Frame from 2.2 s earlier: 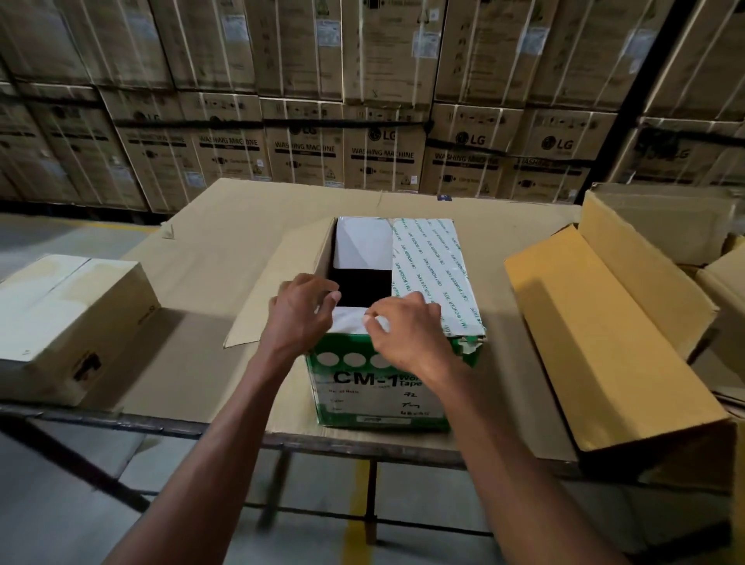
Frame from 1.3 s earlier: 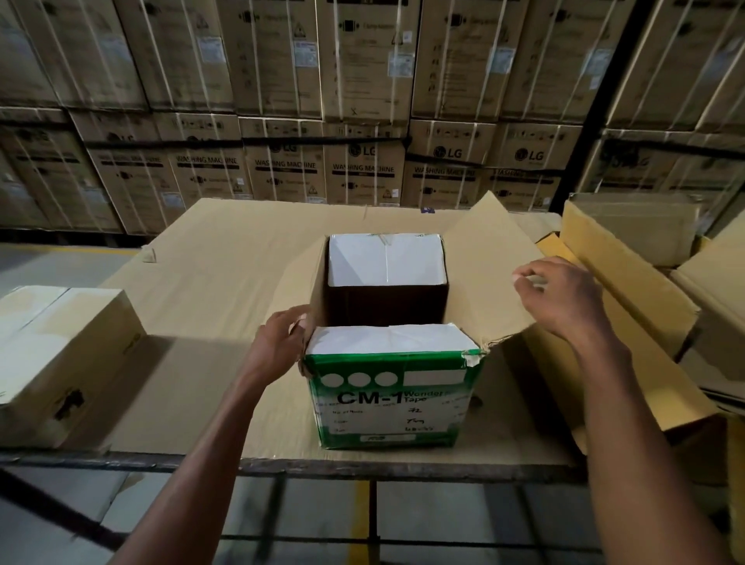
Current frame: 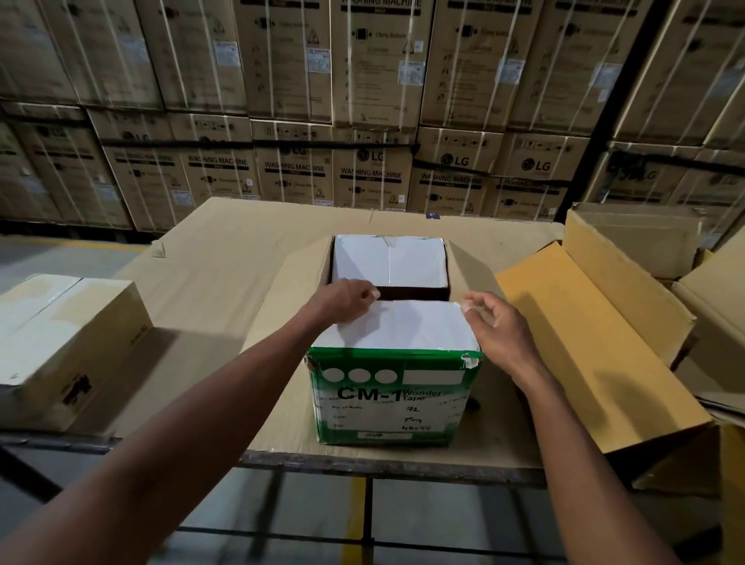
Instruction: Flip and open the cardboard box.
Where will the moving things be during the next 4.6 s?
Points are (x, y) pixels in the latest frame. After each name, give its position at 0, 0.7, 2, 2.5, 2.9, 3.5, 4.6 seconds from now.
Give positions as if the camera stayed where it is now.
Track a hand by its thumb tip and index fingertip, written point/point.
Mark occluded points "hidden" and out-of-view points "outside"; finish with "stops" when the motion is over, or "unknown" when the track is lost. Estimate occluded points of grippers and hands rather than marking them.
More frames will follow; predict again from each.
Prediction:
green and white CM-1 tape carton: (390, 338) (396, 342) (391, 341) (390, 326) stops
left hand: (374, 292)/(372, 297) (348, 329)/(353, 330) (384, 316)/(376, 292) (387, 245)/(375, 208) (374, 255)/(369, 229) (347, 258)/(347, 253) (288, 258)/(293, 260)
right hand: (466, 304)/(463, 294) (480, 299)/(458, 302) (402, 327)/(403, 301) (410, 253)/(415, 213) (410, 257)/(412, 230) (466, 271)/(461, 259) (510, 261)/(498, 253)

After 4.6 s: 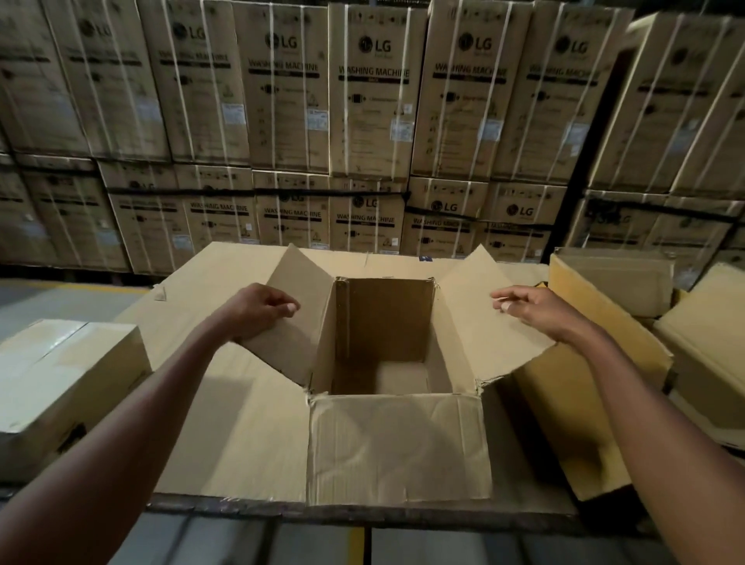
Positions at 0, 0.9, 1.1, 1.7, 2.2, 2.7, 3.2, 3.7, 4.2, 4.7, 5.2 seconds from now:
green and white CM-1 tape carton: (390, 367) (389, 365) (392, 371) (406, 337) (458, 281) (543, 194) (698, 139) (734, 218) (650, 292) (608, 326) (598, 352)
left hand: (296, 303)/(300, 304) (306, 303)/(303, 302) (303, 302)/(302, 300) (318, 259)/(314, 259) (479, 170)/(464, 164) outside/(710, 13) outside outside outside (693, 261)/(680, 262) (653, 290)/(637, 291)
right hand: (501, 304)/(490, 296) (473, 297)/(485, 312) (481, 297)/(496, 314) (560, 279)/(571, 304) outside outside outside outside outside outside outside

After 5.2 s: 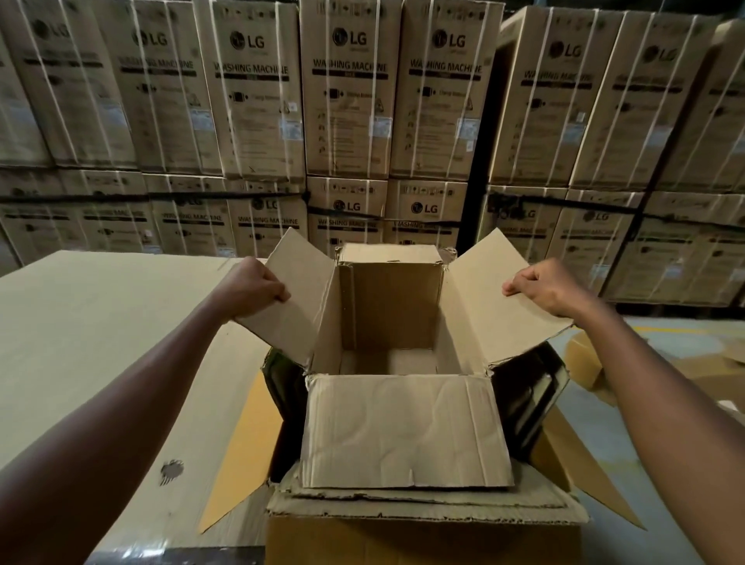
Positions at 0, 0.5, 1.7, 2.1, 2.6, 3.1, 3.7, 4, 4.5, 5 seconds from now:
green and white CM-1 tape carton: (396, 355) (395, 357) (394, 344) (396, 330) (396, 330) hidden hidden hidden hidden hidden
left hand: (289, 293)/(281, 294) (292, 294)/(283, 298) (318, 339)/(313, 342) (241, 485)/(253, 485) outside outside outside outside outside outside
right hand: (510, 282)/(504, 294) (506, 290)/(504, 298) (512, 333)/(499, 341) (394, 440)/(372, 449) outside outside outside outside outside outside

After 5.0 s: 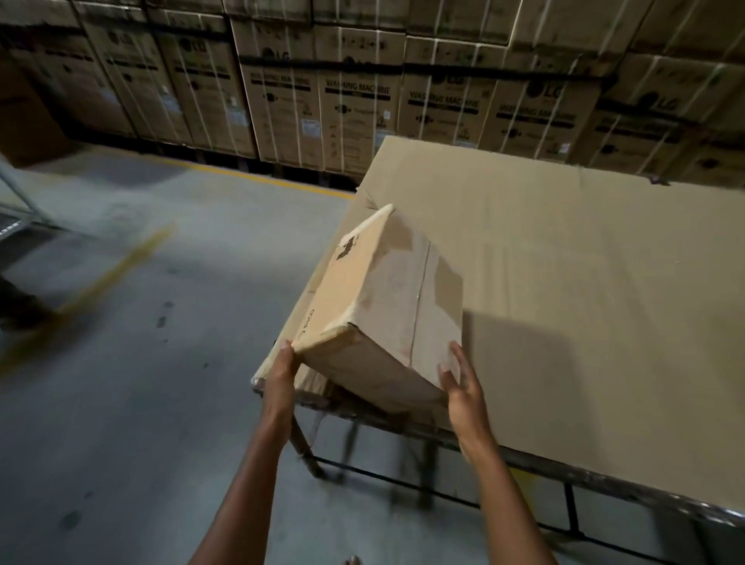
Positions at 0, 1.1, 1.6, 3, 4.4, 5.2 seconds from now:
small brown Pico cardboard box: (382, 315) (478, 326) (527, 346) (540, 359) (530, 368) (529, 363)
left hand: (282, 339)/(298, 336) (445, 358)/(441, 335) (557, 390)/(568, 369) (529, 367)/(491, 341) (520, 437)/(513, 417) (561, 376)/(542, 357)
right hand: (439, 366)/(449, 344) (559, 356)/(556, 342) (638, 405)/(618, 405) (652, 407)/(653, 396) (587, 458)/(588, 436) (593, 400)/(591, 371)

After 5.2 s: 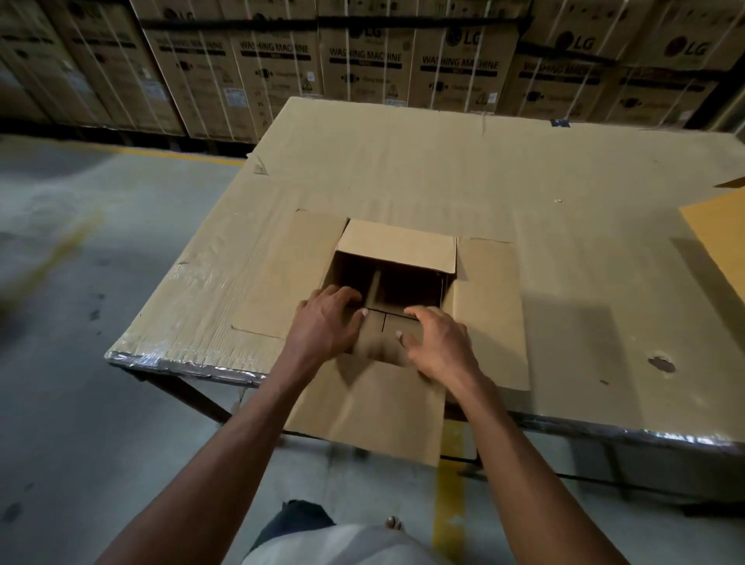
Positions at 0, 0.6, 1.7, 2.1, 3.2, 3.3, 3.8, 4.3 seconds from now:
small brown Pico cardboard box: (390, 309) (388, 300) (383, 303) (381, 307) (372, 311) (377, 318) (511, 400) outside
left hand: (365, 312)/(357, 297) (390, 250)/(386, 209) (364, 263)/(363, 235) (296, 288)/(308, 271) (321, 267)/(296, 286) (327, 264)/(315, 281) (455, 298)/(431, 308) outside
right hand: (398, 332)/(406, 306) (400, 260)/(438, 200) (407, 281)/(416, 260) (483, 314)/(479, 302) (469, 290)/(473, 314) (478, 299)/(480, 325) (693, 455)/(690, 508) unknown

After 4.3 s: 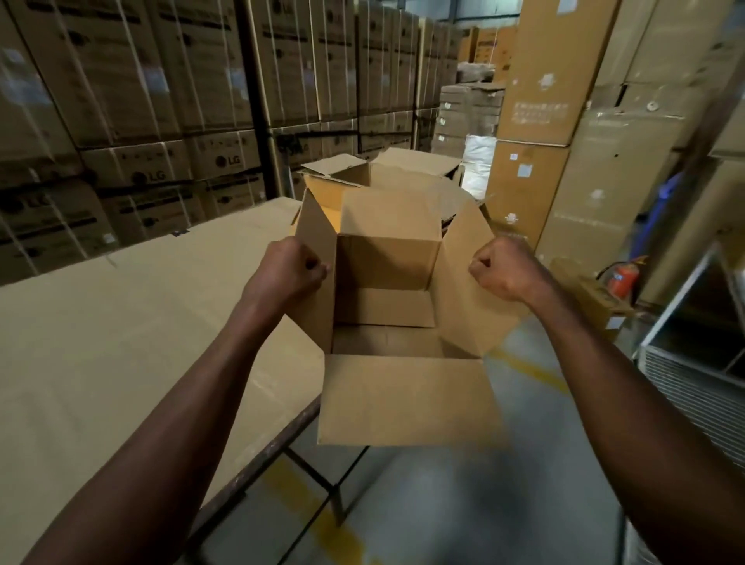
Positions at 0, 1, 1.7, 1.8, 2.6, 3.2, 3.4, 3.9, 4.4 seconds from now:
small brown Pico cardboard box: (390, 309) (467, 141) (427, 125) (420, 125) (405, 140) (405, 174) (401, 181) (394, 188) (395, 188)
left hand: (326, 264)/(318, 270) (428, 104)/(422, 102) (401, 94)/(396, 96) (396, 96)/(392, 99) (381, 108)/(378, 112) (387, 167)/(394, 166) (385, 179)/(386, 180) (385, 194)/(383, 195) (382, 193)/(378, 194)
right hand: (477, 266)/(490, 282) (526, 105)/(528, 117) (459, 94)/(459, 101) (449, 96)/(448, 102) (420, 114)/(420, 117) (411, 160)/(418, 163) (410, 172)/(415, 173) (406, 181)/(410, 183) (413, 181)/(415, 182)

